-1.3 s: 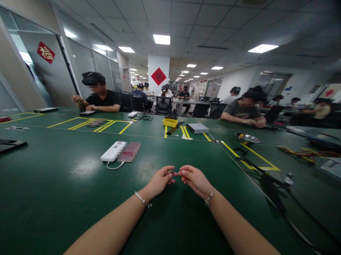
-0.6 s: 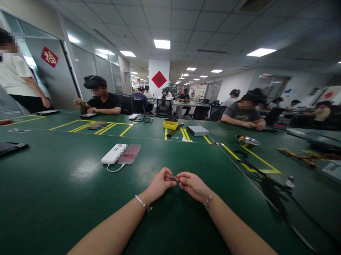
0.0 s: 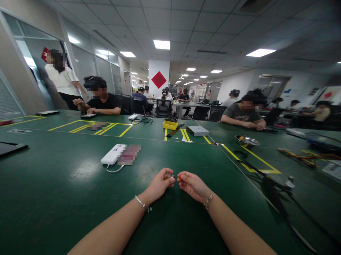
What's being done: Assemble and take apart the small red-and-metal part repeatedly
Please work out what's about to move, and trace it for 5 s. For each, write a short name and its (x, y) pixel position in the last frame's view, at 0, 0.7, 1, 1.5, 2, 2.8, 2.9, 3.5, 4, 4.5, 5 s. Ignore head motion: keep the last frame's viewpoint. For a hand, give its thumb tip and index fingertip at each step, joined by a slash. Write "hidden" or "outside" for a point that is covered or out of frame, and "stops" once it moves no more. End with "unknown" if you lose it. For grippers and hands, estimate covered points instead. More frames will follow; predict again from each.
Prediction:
left hand: (175, 180)/(173, 174) (177, 184)/(176, 176) (176, 185)/(174, 177) (177, 188)/(174, 180) (177, 182)/(176, 177) (175, 182)/(175, 177) (175, 182)/(175, 177) (175, 183)/(176, 179) (174, 180)/(177, 174) (175, 181)/(175, 177) (174, 178)/(177, 178)

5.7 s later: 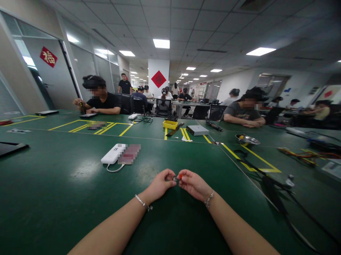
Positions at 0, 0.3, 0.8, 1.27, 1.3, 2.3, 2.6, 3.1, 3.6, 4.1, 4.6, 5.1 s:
small silver metal piece: (175, 178) (175, 175) (173, 174) (175, 176) (175, 176) (175, 176) (173, 176) (171, 171) (169, 169) (172, 173) (174, 174) (176, 176)
left hand: (176, 184)/(175, 179) (174, 179)/(177, 175) (172, 177)/(176, 175) (175, 181)/(175, 175) (175, 181)/(174, 176) (175, 180)/(174, 176) (175, 180)/(172, 176) (171, 171)/(174, 174) (169, 170)/(172, 171) (172, 174)/(173, 172) (174, 178)/(173, 174) (175, 180)/(176, 177)
right hand: (182, 180)/(181, 175) (183, 176)/(180, 174) (182, 179)/(181, 174) (183, 175)/(181, 172) (183, 176)/(181, 172) (184, 176)/(182, 173) (183, 181)/(183, 175) (183, 177)/(183, 174) (186, 172)/(184, 174) (184, 177)/(183, 173) (183, 176)/(182, 173) (179, 176)/(180, 173)

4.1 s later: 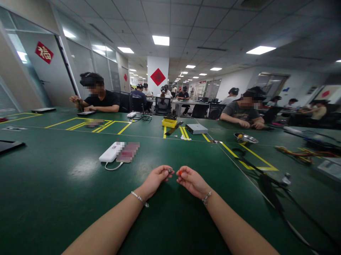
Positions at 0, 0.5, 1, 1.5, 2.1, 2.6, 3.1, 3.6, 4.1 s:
small red plastic piece: (180, 174) (180, 173) (177, 173) (175, 172) (171, 170) (190, 163) (204, 166) (218, 169) (232, 172)
small silver metal piece: (170, 171) (172, 172) (174, 174) (173, 173) (169, 170) hidden hidden hidden (230, 171)
left hand: (170, 172)/(172, 170) (172, 176)/(171, 172) (173, 178)/(174, 175) (171, 176)/(172, 174) (169, 173)/(168, 171) (172, 177)/(172, 171) (169, 178)/(173, 178) (170, 180)/(174, 176) (170, 182)/(174, 176)
right hand: (182, 175)/(182, 171) (182, 174)/(180, 171) (178, 175)/(179, 171) (177, 174)/(175, 171) (173, 176)/(171, 167) (191, 165)/(189, 163) (228, 170)/(226, 169) (212, 165)/(211, 160) (179, 179)/(177, 171)

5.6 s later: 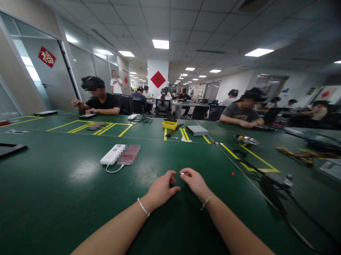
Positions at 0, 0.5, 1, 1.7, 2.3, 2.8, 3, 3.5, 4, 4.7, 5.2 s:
small red plastic piece: (233, 174) (233, 174) (212, 174) (181, 174) (179, 178) (179, 177) (178, 177) (182, 176) (179, 177) (180, 177) (181, 176)
small silver metal piece: (182, 174) (170, 178) (171, 177) (170, 174) (175, 179) (174, 176) (172, 176) (173, 178) (172, 178) (175, 176) (172, 176)
left hand: (177, 189)/(177, 175) (173, 179)/(173, 175) (172, 179)/(172, 174) (169, 178)/(173, 173) (174, 183)/(173, 179) (174, 179)/(175, 175) (172, 179)/(174, 176) (173, 182)/(172, 178) (175, 184)/(168, 179) (174, 179)/(176, 174) (173, 180)/(173, 176)
right hand: (182, 174)/(181, 174) (206, 169)/(208, 162) (228, 176)/(223, 174) (182, 175)/(179, 173) (181, 176)/(180, 175) (181, 176)/(180, 174) (180, 179)/(180, 175) (183, 173)/(180, 175) (181, 179)/(180, 175) (182, 175)/(180, 174) (183, 173)/(180, 175)

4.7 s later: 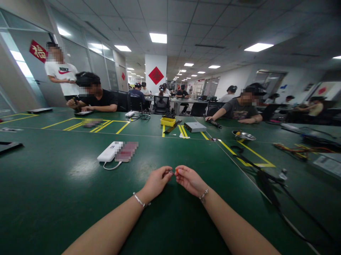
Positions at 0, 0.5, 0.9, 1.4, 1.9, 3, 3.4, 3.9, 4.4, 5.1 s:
small red plastic piece: (177, 173) (178, 172) (176, 173) (177, 174) (177, 173) (176, 173) (176, 172) (175, 172) (172, 170) (169, 168)
left hand: (171, 175)/(173, 170) (170, 176)/(170, 172) (172, 179)/(169, 176) (171, 183)/(167, 179) (168, 178)/(169, 174) (169, 174)/(170, 168) (168, 172)/(170, 166) (171, 176)/(170, 172) (170, 175)/(170, 173) (168, 172)/(167, 170)
right hand: (179, 171)/(178, 170) (180, 169)/(177, 171) (178, 174)/(177, 170) (179, 170)/(177, 173) (180, 169)/(177, 171) (179, 172)/(177, 170) (179, 173)/(178, 169) (177, 173)/(176, 170) (173, 171)/(171, 170) (174, 170)/(169, 168)

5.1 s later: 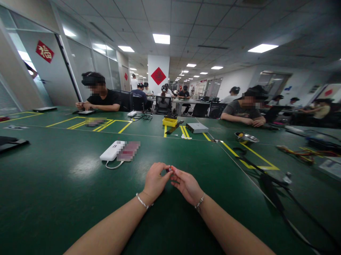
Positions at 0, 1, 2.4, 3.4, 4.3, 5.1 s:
small red plastic piece: (172, 169) (218, 163) hidden hidden hidden hidden
left hand: (170, 172)/(170, 170) (169, 177)/(169, 168) (171, 180)/(171, 170) (172, 182)/(173, 175) (167, 169)/(167, 164) (171, 174)/(172, 170)
right hand: (176, 171)/(171, 168) (218, 163)/(215, 162) (217, 166)/(219, 161) (222, 166)/(220, 164) (221, 166)/(224, 162) (181, 171)/(181, 169)

